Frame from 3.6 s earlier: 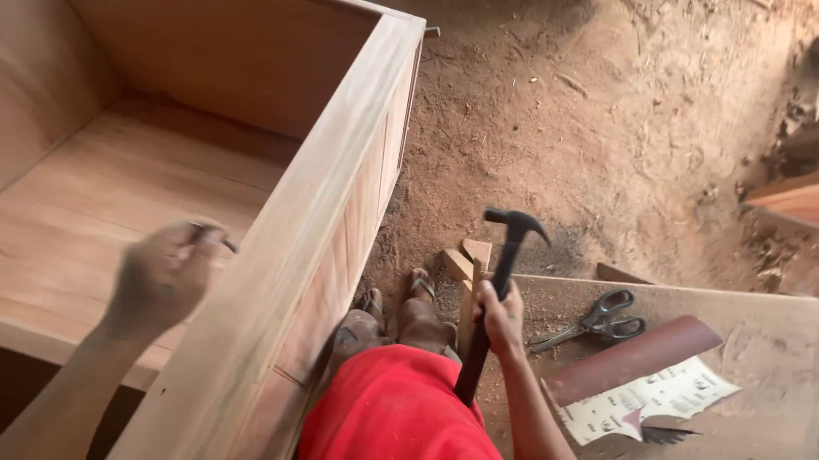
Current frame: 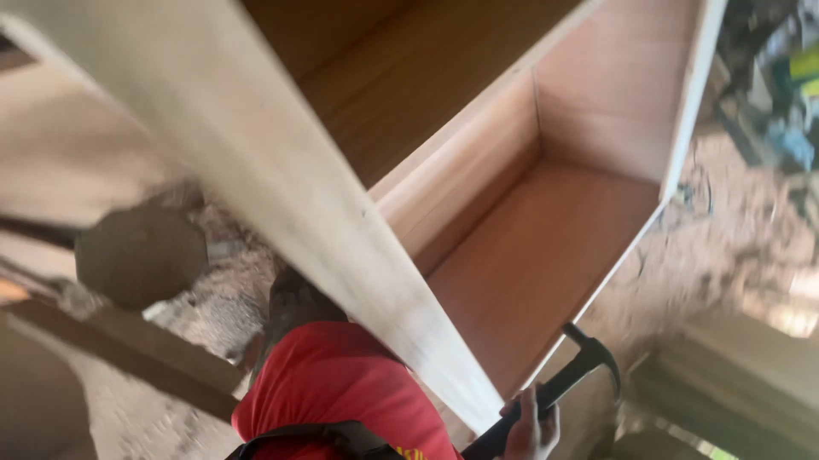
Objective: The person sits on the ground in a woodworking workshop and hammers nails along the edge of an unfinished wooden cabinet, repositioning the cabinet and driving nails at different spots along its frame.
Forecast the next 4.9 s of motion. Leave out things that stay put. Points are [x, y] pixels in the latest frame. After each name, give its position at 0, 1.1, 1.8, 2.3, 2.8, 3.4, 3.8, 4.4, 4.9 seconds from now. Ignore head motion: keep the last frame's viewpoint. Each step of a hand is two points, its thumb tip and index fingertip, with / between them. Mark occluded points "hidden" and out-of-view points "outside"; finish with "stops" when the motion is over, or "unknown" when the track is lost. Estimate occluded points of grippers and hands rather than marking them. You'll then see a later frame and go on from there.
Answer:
black claw hammer: [553, 388] [480, 403] [519, 351] [355, 379] [253, 434] [268, 423] [256, 418] outside outside
metal nail (nail punch): hidden [288, 433] [362, 277] [346, 260] [352, 278] [367, 273] [359, 268] [355, 261] [349, 269]
right hand: [529, 389]/[532, 385] [469, 391]/[471, 388] [511, 383]/[520, 363] [385, 424]/[363, 373] [288, 449]/[220, 420] [304, 438]/[236, 410] [299, 439]/[226, 405] outside/[123, 449] outside

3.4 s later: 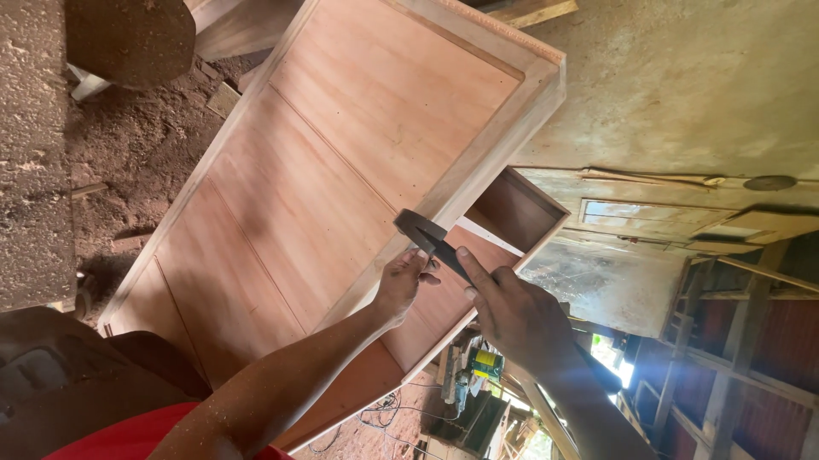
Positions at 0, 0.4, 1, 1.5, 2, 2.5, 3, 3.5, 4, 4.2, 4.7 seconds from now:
black claw hammer: [471, 272] [466, 265] [495, 238] [513, 251] [489, 252] [483, 260] [469, 247] [531, 237] [486, 261] [489, 271] [489, 273]
right hand: [472, 296]/[463, 251] [472, 295]/[450, 243] [492, 273]/[474, 212] [509, 273]/[504, 217] [486, 277]/[477, 222] [478, 276]/[450, 226] [478, 265]/[453, 207] [525, 264]/[513, 196] [486, 275]/[450, 223] [487, 279]/[444, 234] [492, 276]/[441, 236]

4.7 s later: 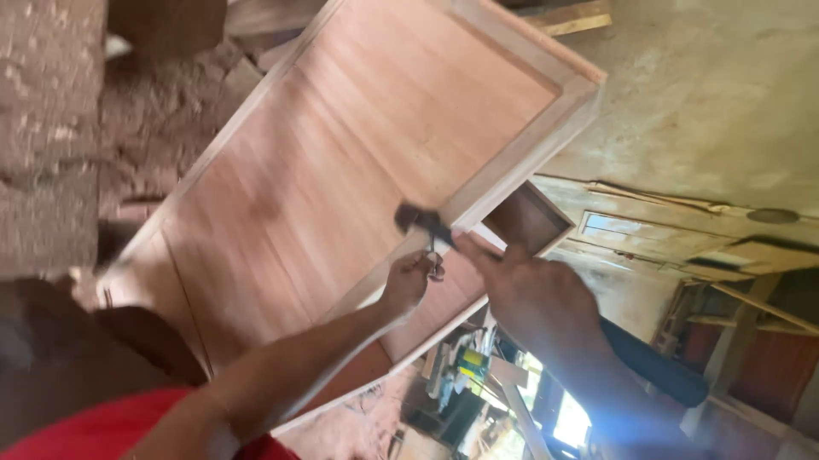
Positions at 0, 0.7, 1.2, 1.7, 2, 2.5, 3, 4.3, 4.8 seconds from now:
black claw hammer: [505, 279] [559, 364] [565, 339] [569, 321] [723, 277] [739, 185] [702, 185] [711, 167] outside
metal nail (nail punch): [431, 248] [442, 242] [537, 162] [569, 116] [572, 116] [573, 121] [576, 130] [565, 131] [569, 138]
left hand: [432, 255]/[441, 264] [433, 256]/[437, 245] [536, 176]/[534, 189] [572, 128]/[581, 135] [578, 129]/[582, 139] [576, 134]/[586, 139] [577, 134]/[588, 142] [568, 145]/[580, 146] [572, 148]/[579, 156]
right hand: [508, 281]/[462, 236] [546, 380]/[584, 347] unknown

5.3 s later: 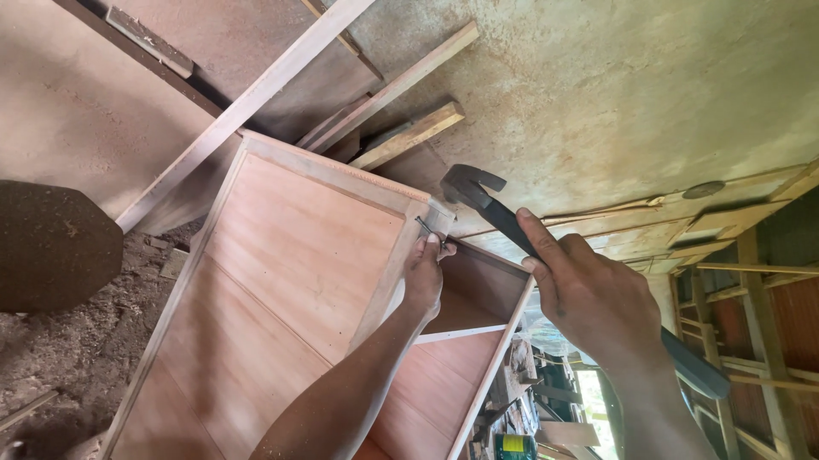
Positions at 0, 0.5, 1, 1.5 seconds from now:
black claw hammer: [553, 261] [529, 249] [500, 246] [505, 248]
right hand: [528, 265]/[521, 211] [500, 253]/[487, 203] [473, 247]/[445, 202] [479, 245]/[443, 208]

